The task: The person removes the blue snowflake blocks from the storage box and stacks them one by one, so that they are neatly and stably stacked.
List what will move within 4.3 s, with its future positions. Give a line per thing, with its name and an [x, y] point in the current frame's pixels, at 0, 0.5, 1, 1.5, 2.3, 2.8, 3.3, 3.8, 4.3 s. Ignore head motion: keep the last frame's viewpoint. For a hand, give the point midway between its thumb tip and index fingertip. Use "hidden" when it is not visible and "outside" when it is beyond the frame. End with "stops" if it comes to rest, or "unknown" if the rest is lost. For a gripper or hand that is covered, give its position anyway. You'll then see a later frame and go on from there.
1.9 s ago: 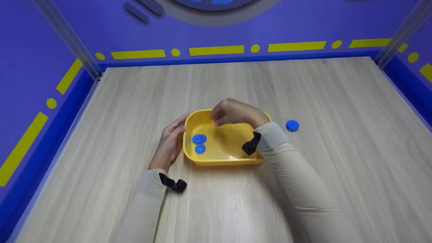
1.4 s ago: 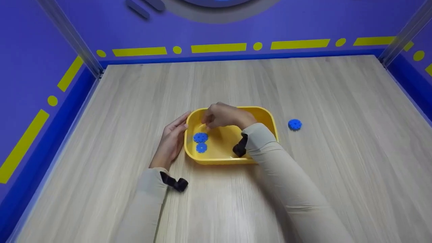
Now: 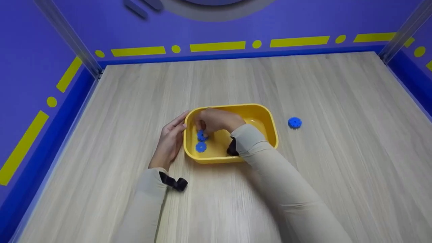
blue snowflake block: [201, 135] [208, 133] [220, 125] [234, 118] [269, 112] [283, 114] [292, 119] [295, 120] [295, 121]
right hand: [205, 136] [211, 132] [221, 125] [237, 118] [273, 112] [288, 115] [296, 119] [300, 119] [301, 120]

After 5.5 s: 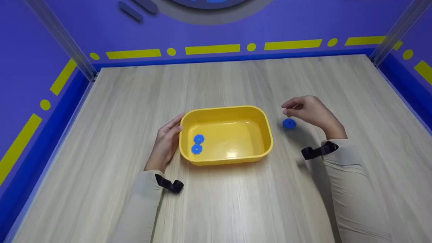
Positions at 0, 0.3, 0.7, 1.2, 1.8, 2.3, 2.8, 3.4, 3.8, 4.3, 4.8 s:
blue snowflake block: [198, 139] [198, 139] [198, 139] [198, 139] [198, 139] [198, 139] [199, 139] [204, 135] [211, 131] [223, 124] [240, 119]
right hand: [286, 113] [273, 110] [249, 111] [224, 118] [205, 131] [200, 139] [203, 140] [207, 136] [213, 131] [226, 124] [243, 120]

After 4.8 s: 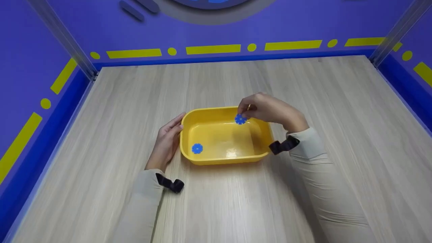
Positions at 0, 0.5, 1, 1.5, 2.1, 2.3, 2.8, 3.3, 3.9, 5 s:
blue snowflake block: [240, 119] [261, 117] [281, 117] [288, 120] stops
right hand: [243, 119] [264, 117] [285, 118] [293, 120] [295, 121] [295, 121] [295, 121] [294, 119] [286, 116] [225, 119]

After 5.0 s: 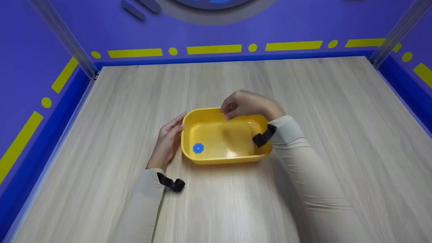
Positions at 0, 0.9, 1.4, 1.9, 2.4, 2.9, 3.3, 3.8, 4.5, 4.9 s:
blue snowflake block: [198, 148] [198, 148] [198, 147] [203, 143] [210, 138] [219, 130] [228, 125] [240, 118] [260, 113] [270, 115]
right hand: [226, 119] [199, 147] [201, 148] [205, 144] [211, 137] [221, 131] [229, 125] [242, 118] [262, 114] [274, 115]

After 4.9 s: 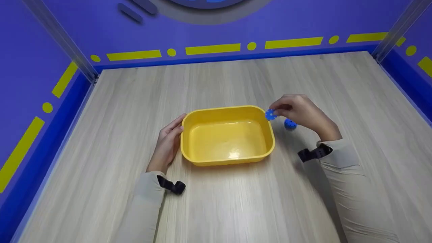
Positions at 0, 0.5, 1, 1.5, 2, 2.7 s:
blue snowflake block: [270, 115] [282, 118] [290, 119] stops
right hand: [275, 115] [287, 118] [295, 118] stops

